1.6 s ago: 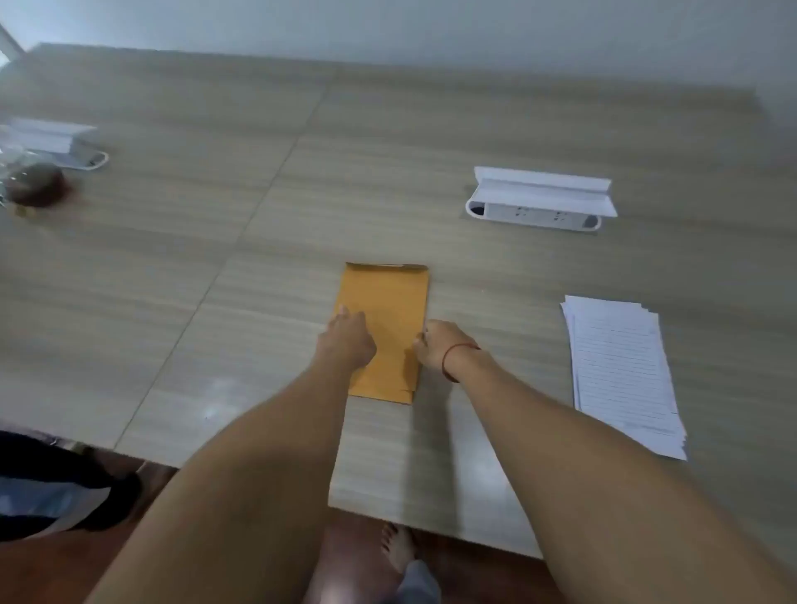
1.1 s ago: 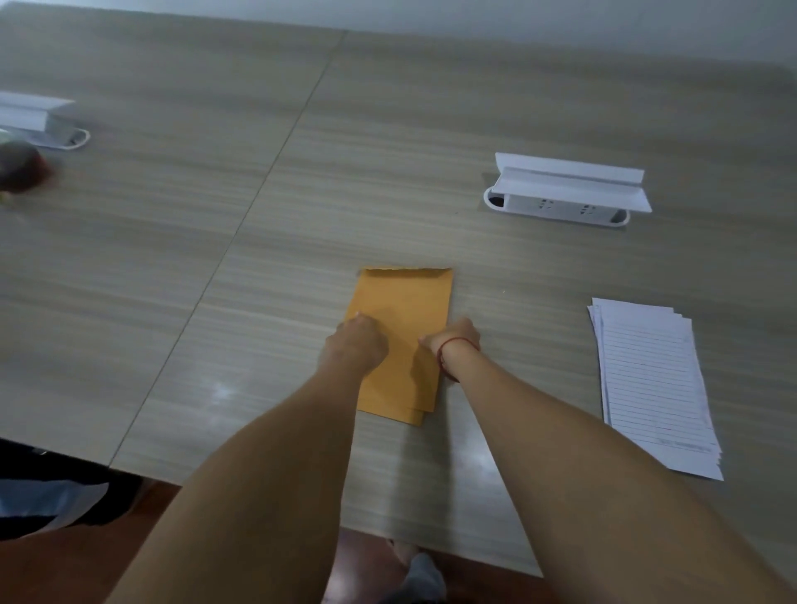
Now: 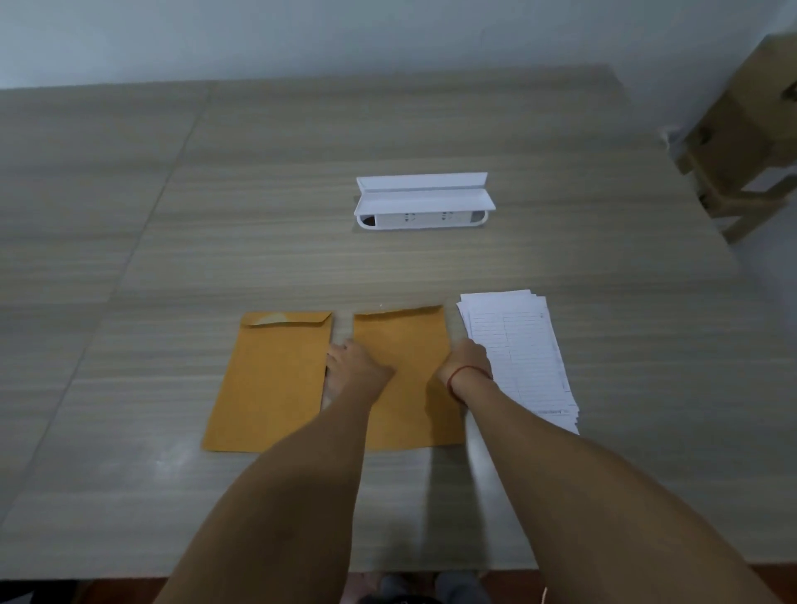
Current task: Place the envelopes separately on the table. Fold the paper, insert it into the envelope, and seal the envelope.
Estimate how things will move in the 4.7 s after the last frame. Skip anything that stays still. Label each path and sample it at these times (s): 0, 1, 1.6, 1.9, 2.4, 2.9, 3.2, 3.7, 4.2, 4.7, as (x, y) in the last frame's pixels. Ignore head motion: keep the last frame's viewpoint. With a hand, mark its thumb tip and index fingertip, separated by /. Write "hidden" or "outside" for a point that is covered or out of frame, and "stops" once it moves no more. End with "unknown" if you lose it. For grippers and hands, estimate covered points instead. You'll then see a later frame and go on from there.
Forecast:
orange envelope: (406, 379) (420, 352) (446, 370) (446, 370) (446, 370) (446, 370) (446, 370) (412, 346) stops
lined white paper sheets: (518, 355) (518, 355) (516, 366) (517, 371) (524, 365) (471, 333) (418, 313) (438, 229) (422, 236) (406, 275)
left hand: (395, 367)/(351, 349) (406, 330)/(385, 303) (502, 356)/(482, 359) (507, 373)/(496, 366) (509, 339)/(479, 341) (454, 308)/(447, 309) (396, 288)/(386, 290) (408, 328)/(392, 301) (407, 329)/(396, 300) (403, 300)/(399, 299)
right hand: (454, 371)/(450, 366) (451, 312)/(447, 300) (541, 352)/(552, 348) (536, 358)/(549, 355) (554, 352)/(548, 347) (500, 326)/(494, 323) (446, 316)/(446, 314) (459, 249)/(461, 249) (442, 258)/(443, 256) (429, 269)/(434, 262)

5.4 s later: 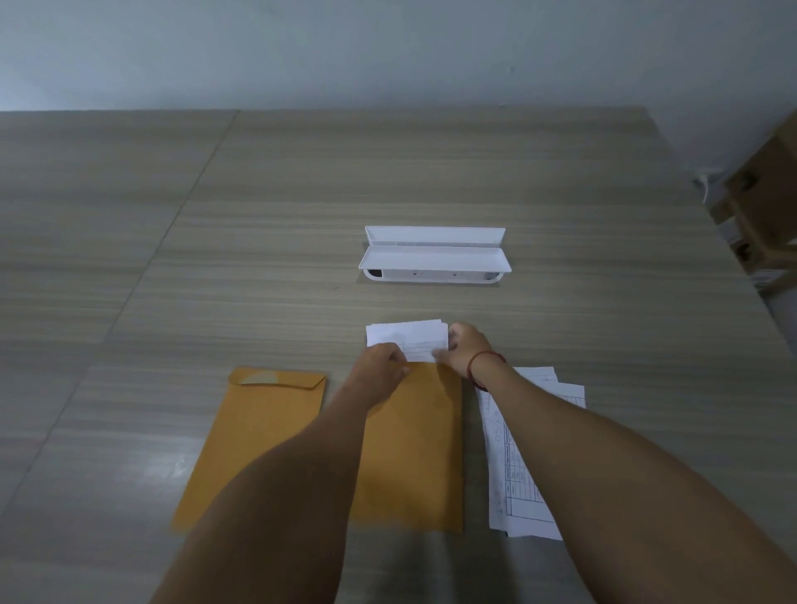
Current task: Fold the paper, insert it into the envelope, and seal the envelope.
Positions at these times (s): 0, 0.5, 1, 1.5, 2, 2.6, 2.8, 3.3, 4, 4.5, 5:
orange envelope: (408, 442) (410, 444) (405, 444) (423, 446) (420, 448) (417, 447) (415, 447) (414, 449) (417, 450) (420, 464) (416, 473)
lined white paper sheets: (408, 344) (414, 354) (421, 358) hidden hidden hidden hidden hidden hidden hidden hidden
white adhesive backing strip: (407, 356) (407, 356) (407, 356) (407, 356) (407, 356) (408, 355) (407, 355) (413, 354) (459, 322) (459, 311) (459, 311)
left hand: (403, 366)/(401, 366) (402, 365)/(400, 368) (402, 357)/(402, 356) (404, 368)/(401, 362) (398, 376)/(388, 355) (402, 384)/(381, 343) (401, 384)/(382, 343) (403, 386)/(380, 345) (404, 384)/(388, 345) (395, 411)/(402, 376) (387, 426)/(396, 389)
right hand: (433, 350)/(440, 338) (434, 356)/(430, 355) (442, 355)/(425, 353) (441, 364)/(434, 366) (445, 364)/(438, 357) (426, 357)/(430, 351) (424, 357)/(431, 353) (435, 353)/(428, 348) (464, 349)/(449, 332) (444, 404)/(422, 381) (443, 434)/(431, 390)

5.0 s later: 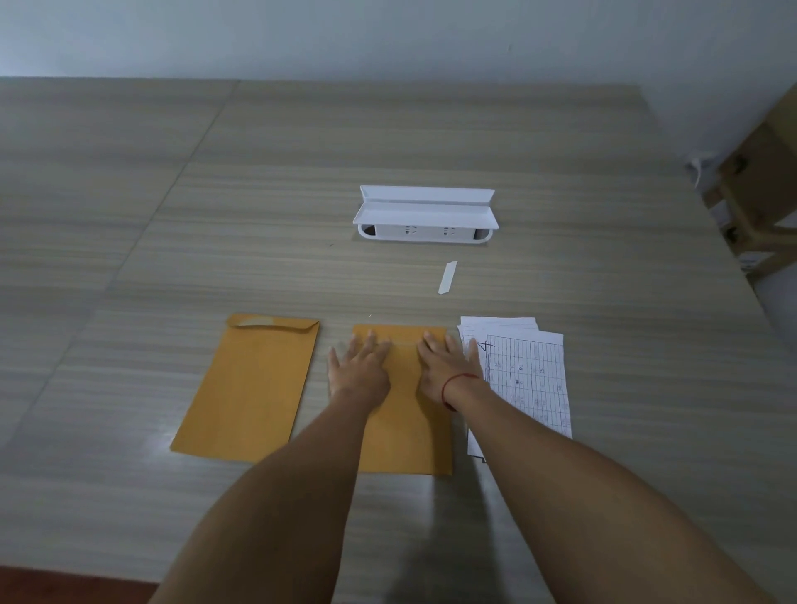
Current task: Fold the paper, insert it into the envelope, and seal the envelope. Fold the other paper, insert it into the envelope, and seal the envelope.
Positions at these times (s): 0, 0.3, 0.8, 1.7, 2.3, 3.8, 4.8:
orange envelope: (401, 399) (401, 395) (407, 390) (411, 316) (409, 307) (408, 300) (408, 300)
orange envelope: (250, 386) (250, 386) (250, 386) (250, 386) (250, 386) (382, 404) (402, 422)
left hand: (376, 365)/(386, 334) (368, 363)/(379, 327) (370, 353)/(364, 324) (394, 282)/(385, 258) (344, 310)/(331, 299) (355, 389)/(332, 353) (396, 375)/(381, 329)
right hand: (429, 374)/(419, 336) (417, 375)/(407, 331) (423, 357)/(420, 327) (412, 289)/(417, 258) (387, 310)/(385, 288) (425, 392)/(422, 390) (438, 375)/(437, 339)

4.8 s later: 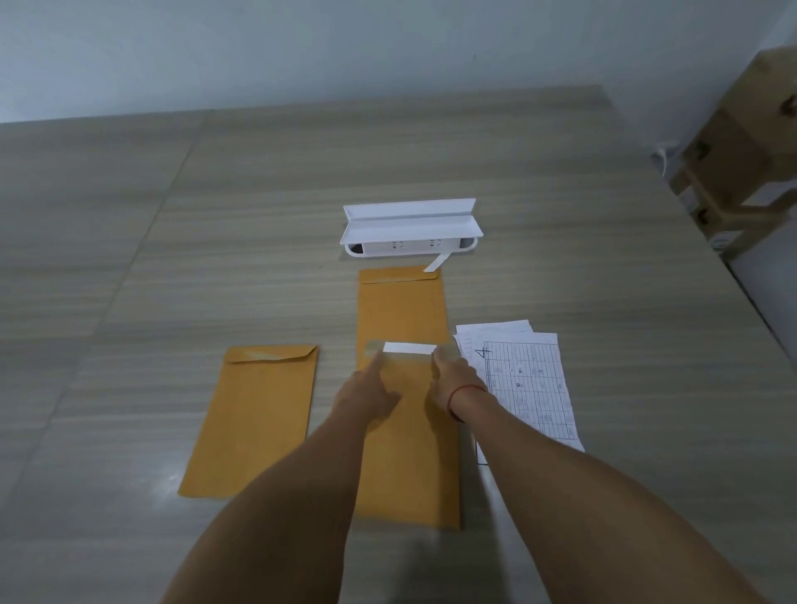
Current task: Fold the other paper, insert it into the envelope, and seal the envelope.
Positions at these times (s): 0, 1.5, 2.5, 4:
white paper sheets with printed table: (523, 389) (503, 396) (497, 394) (506, 377)
left hand: (399, 392)/(379, 347) (516, 407)/(485, 383) (527, 403)/(480, 382) (505, 367)/(483, 367)
right hand: (440, 387)/(434, 352) (542, 411)/(568, 388) (542, 406)/(544, 378) (543, 385)/(545, 371)

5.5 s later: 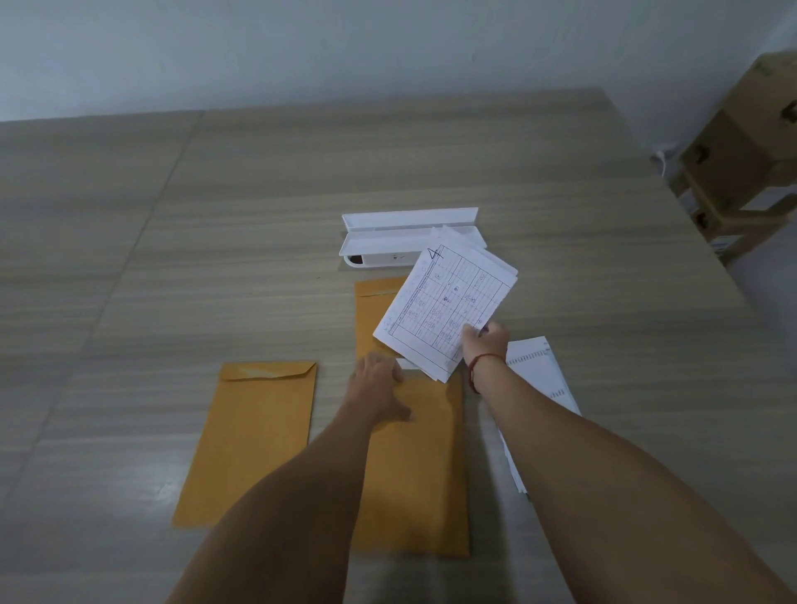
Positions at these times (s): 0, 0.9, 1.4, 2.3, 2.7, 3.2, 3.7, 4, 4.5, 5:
orange envelope: (412, 463) (419, 456) (425, 459) (420, 474) (417, 472) (416, 477) (431, 474) (433, 480) (427, 479) (426, 479)
white paper sheets with printed table: (446, 304) (408, 338) (414, 348) (426, 374) (425, 375) hidden hidden hidden hidden hidden
left hand: (416, 416)/(400, 377) (411, 370)/(406, 373) (413, 377)/(411, 378) (412, 387)/(408, 389) (412, 382)/(409, 378) (412, 380)/(409, 380) (409, 387)/(398, 369) (410, 398)/(381, 361) stops
right hand: (471, 330)/(470, 329) (437, 358)/(440, 349) (446, 334)/(450, 323) (447, 370)/(440, 367) (448, 371)/(436, 368) (451, 381)/(430, 385) (444, 379)/(436, 377) (441, 371)/(444, 364) (434, 372)/(437, 370) (433, 373)/(436, 371)

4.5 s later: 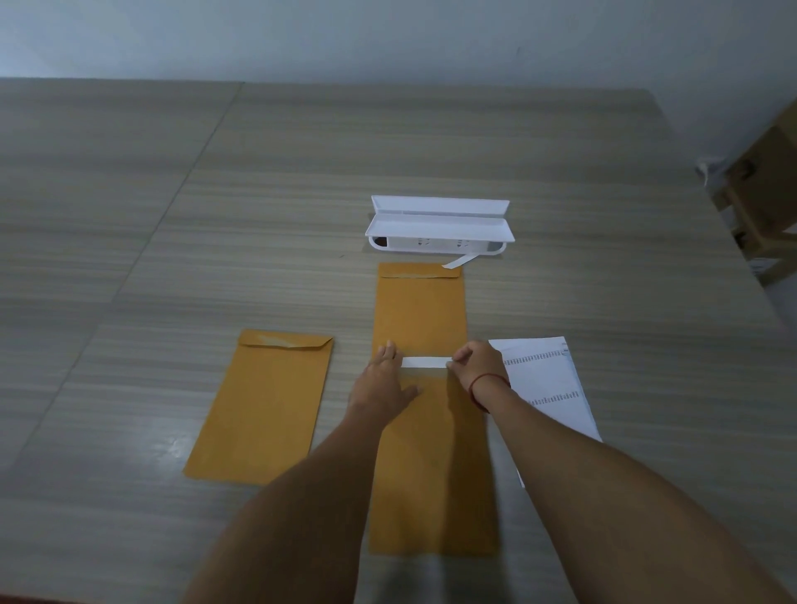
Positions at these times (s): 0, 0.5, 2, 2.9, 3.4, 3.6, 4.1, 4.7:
orange envelope: (432, 462) (431, 462) (432, 467) (429, 472) (434, 473) (434, 470) (419, 369) (421, 319)
white adhesive backing strip: (426, 362) (426, 363) (493, 297) stops
left hand: (419, 382)/(396, 340) (419, 383)/(396, 341) (423, 398)/(419, 379) (411, 426)/(396, 391) (427, 439)/(369, 422) (430, 442)/(372, 426) (413, 338)/(360, 328) (409, 295)/(384, 284)
right hand: (449, 360)/(453, 358) (448, 361)/(451, 359) (460, 389)/(448, 390) (462, 439)/(446, 393) (477, 437)/(485, 416) (465, 436)/(472, 422) (462, 330)/(468, 307) (441, 294)/(449, 282)

